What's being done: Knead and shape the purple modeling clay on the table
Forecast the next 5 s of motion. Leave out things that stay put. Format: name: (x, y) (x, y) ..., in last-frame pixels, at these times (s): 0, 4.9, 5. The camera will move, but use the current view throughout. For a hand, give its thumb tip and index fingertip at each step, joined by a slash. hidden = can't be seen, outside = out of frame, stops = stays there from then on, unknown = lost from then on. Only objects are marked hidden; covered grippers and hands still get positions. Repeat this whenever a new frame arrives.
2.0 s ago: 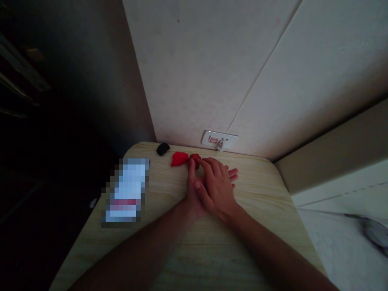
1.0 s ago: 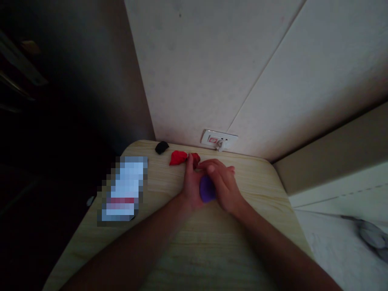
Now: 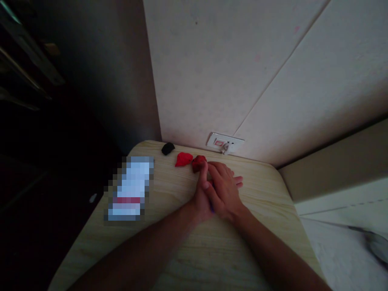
purple modeling clay: (212, 207) (214, 195) (213, 191)
right hand: (203, 182)/(199, 164) (215, 177)/(207, 170) (209, 183)/(204, 177)

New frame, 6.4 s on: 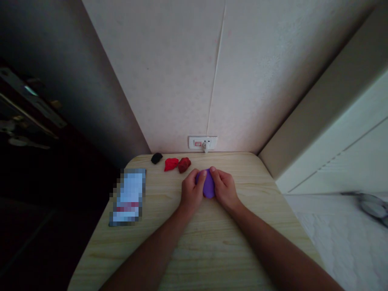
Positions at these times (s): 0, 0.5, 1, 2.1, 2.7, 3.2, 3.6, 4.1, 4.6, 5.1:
purple modeling clay: (207, 184) (210, 179) (210, 184) (208, 185) (202, 175) (202, 176) (196, 181) (194, 188) hidden hidden
left hand: (205, 171)/(203, 183) (217, 182)/(211, 178) (210, 175)/(209, 181) (204, 170)/(202, 183) (199, 167)/(201, 174) (197, 167)/(199, 175) (190, 164)/(204, 165) (199, 175)/(212, 168) (186, 186)/(185, 164) unknown
right hand: (211, 168)/(211, 183) (216, 164)/(218, 179) (211, 166)/(213, 180) (209, 168)/(210, 182) (210, 167)/(208, 185) (199, 182)/(201, 191) (197, 191)/(206, 194) (187, 191)/(188, 165) (177, 198)/(183, 166) (180, 202)/(182, 167)

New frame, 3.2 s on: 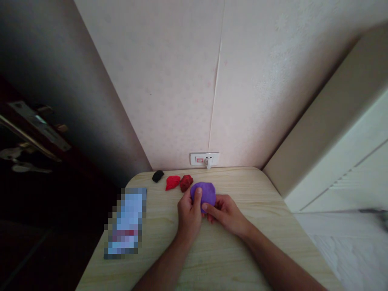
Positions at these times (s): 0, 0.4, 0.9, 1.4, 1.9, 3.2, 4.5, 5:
purple modeling clay: (205, 196) (200, 203) (197, 212) hidden hidden (208, 196) (206, 207) (207, 204)
left hand: (200, 187)/(202, 196) (192, 184)/(208, 184) (202, 196)/(215, 187) (188, 210)/(187, 184) unknown
right hand: (203, 205)/(204, 214) (200, 214)/(210, 217) (190, 216)/(190, 186) (180, 224)/(185, 186) (182, 230)/(184, 188) (209, 194)/(211, 183) (210, 197)/(206, 192) (212, 196)/(206, 190)

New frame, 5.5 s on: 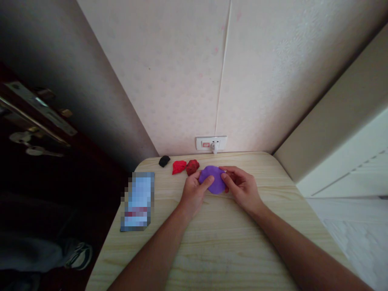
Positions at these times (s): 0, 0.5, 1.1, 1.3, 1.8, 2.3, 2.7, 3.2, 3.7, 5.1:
purple modeling clay: (214, 179) (214, 181) (214, 184) (215, 187) (217, 186) (216, 191) (215, 187) (218, 186) (217, 191) (217, 185)
left hand: (216, 177)/(213, 172) (216, 177)/(214, 173) (214, 175)/(213, 178) (216, 178)/(215, 183) (218, 178)/(216, 180) (216, 178)/(216, 182) (216, 177)/(216, 179) (217, 178)/(217, 177) (216, 177)/(214, 177) (217, 178)/(214, 173)
right hand: (222, 175)/(218, 170) (220, 177)/(218, 171) (219, 178)/(216, 171) (218, 179)/(213, 172) (220, 178)/(215, 169) (218, 180)/(212, 176) (217, 180)/(214, 176) (218, 179)/(216, 175) (217, 179)/(215, 177) (222, 176)/(217, 168)

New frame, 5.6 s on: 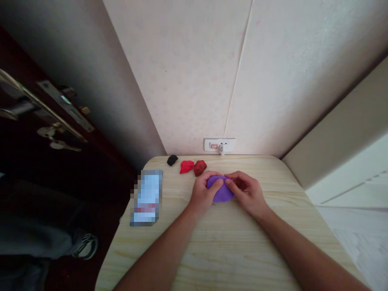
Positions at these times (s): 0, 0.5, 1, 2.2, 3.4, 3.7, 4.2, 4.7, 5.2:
purple modeling clay: (221, 188) (223, 185) (224, 184) (222, 182) (226, 188) (227, 191) (229, 195) (226, 194) (227, 188)
left hand: (223, 179)/(222, 177) (225, 180)/(221, 174) (226, 181)/(225, 181) (221, 176)/(221, 176) (226, 183)/(222, 190) (223, 178)/(220, 191) (225, 179)/(221, 193) (218, 175)/(216, 190) (227, 181)/(223, 189)
right hand: (225, 181)/(223, 179) (225, 179)/(223, 178) (228, 176)/(226, 179) (228, 175)/(225, 180) (226, 177)/(228, 189) (229, 175)/(228, 191) (228, 178)/(233, 192) (227, 179)/(234, 194) (231, 174)/(229, 185)

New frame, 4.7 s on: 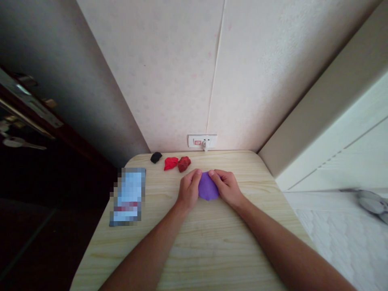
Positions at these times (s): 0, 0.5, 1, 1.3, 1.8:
purple modeling clay: (208, 186) (209, 181) (213, 180) (213, 178) (212, 176)
left hand: (201, 170)/(199, 183) (209, 175)/(206, 182) (217, 183)/(212, 187) (218, 183)/(215, 184) (208, 172)/(208, 181)
right hand: (209, 172)/(215, 186) (212, 167)/(211, 178) (217, 164)/(217, 178) (218, 163)/(218, 177) (214, 165)/(214, 177)

